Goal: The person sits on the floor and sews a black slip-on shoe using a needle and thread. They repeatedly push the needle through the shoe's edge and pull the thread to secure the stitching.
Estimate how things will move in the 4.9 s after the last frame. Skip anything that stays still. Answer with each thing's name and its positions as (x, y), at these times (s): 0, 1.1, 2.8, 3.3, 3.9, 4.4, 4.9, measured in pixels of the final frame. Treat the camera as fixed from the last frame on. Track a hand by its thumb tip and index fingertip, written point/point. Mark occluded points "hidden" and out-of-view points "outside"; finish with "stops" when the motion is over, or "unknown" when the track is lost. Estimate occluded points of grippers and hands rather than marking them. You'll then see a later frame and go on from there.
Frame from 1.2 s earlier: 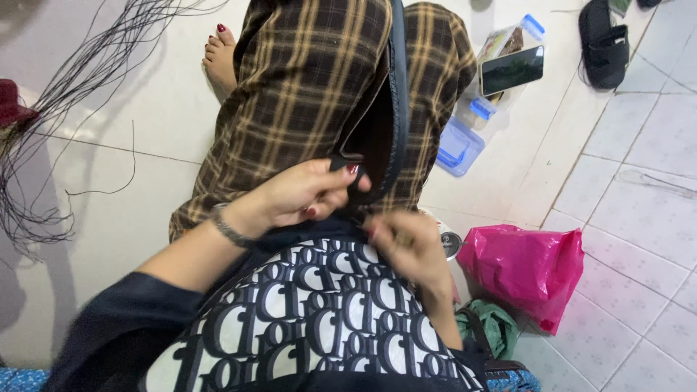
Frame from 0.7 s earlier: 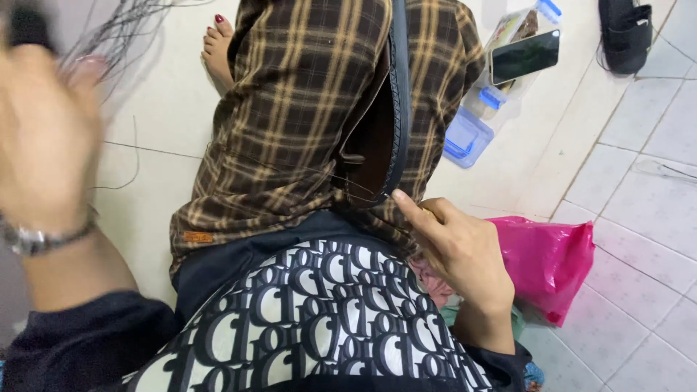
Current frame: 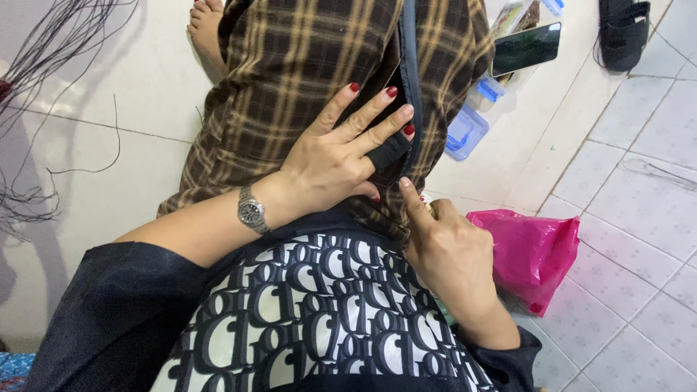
white printed tumbler with dark lid: (452, 224) (452, 224) (661, 371) (643, 373) (534, 281) (495, 213) (499, 208)
wooden-handled sewing awl: (426, 207) (478, 209) (478, 209) (478, 209) (478, 209) (478, 209) (483, 237)
left hand: (376, 197)/(359, 163) (317, 172)/(307, 92) unknown
right hand: (413, 229)/(405, 181) (437, 249)/(485, 243) outside outside (552, 312)/(606, 287) (491, 207)/(527, 217) (507, 257)/(519, 243)

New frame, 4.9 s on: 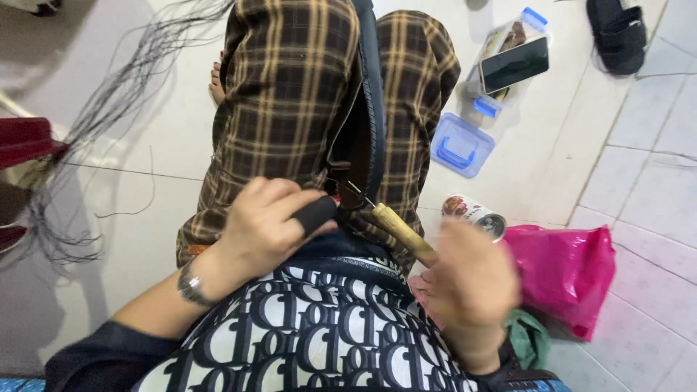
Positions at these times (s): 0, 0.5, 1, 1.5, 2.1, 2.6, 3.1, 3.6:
wooden-handled sewing awl: (401, 231) (387, 230) (406, 241) (426, 253) (452, 231) (389, 254) (399, 243) (410, 232)
black stitching thread: hidden (343, 201) (364, 216) (361, 218) (399, 213) (359, 210) hidden hidden
left hand: (338, 230)/(317, 208) (335, 246)/(352, 237) (346, 219)/(354, 204) (361, 218)/(362, 184) (380, 207)/(377, 199) (346, 200)/(343, 198) (330, 197)/(325, 204) (341, 232)/(320, 244)
right hand: (435, 251)/(440, 235) (379, 234)/(397, 217) (410, 252)/(390, 224) (390, 255)/(397, 251) (423, 222)/(426, 223) (374, 217)/(369, 214) (411, 231)/(409, 226) (393, 230)/(405, 198)

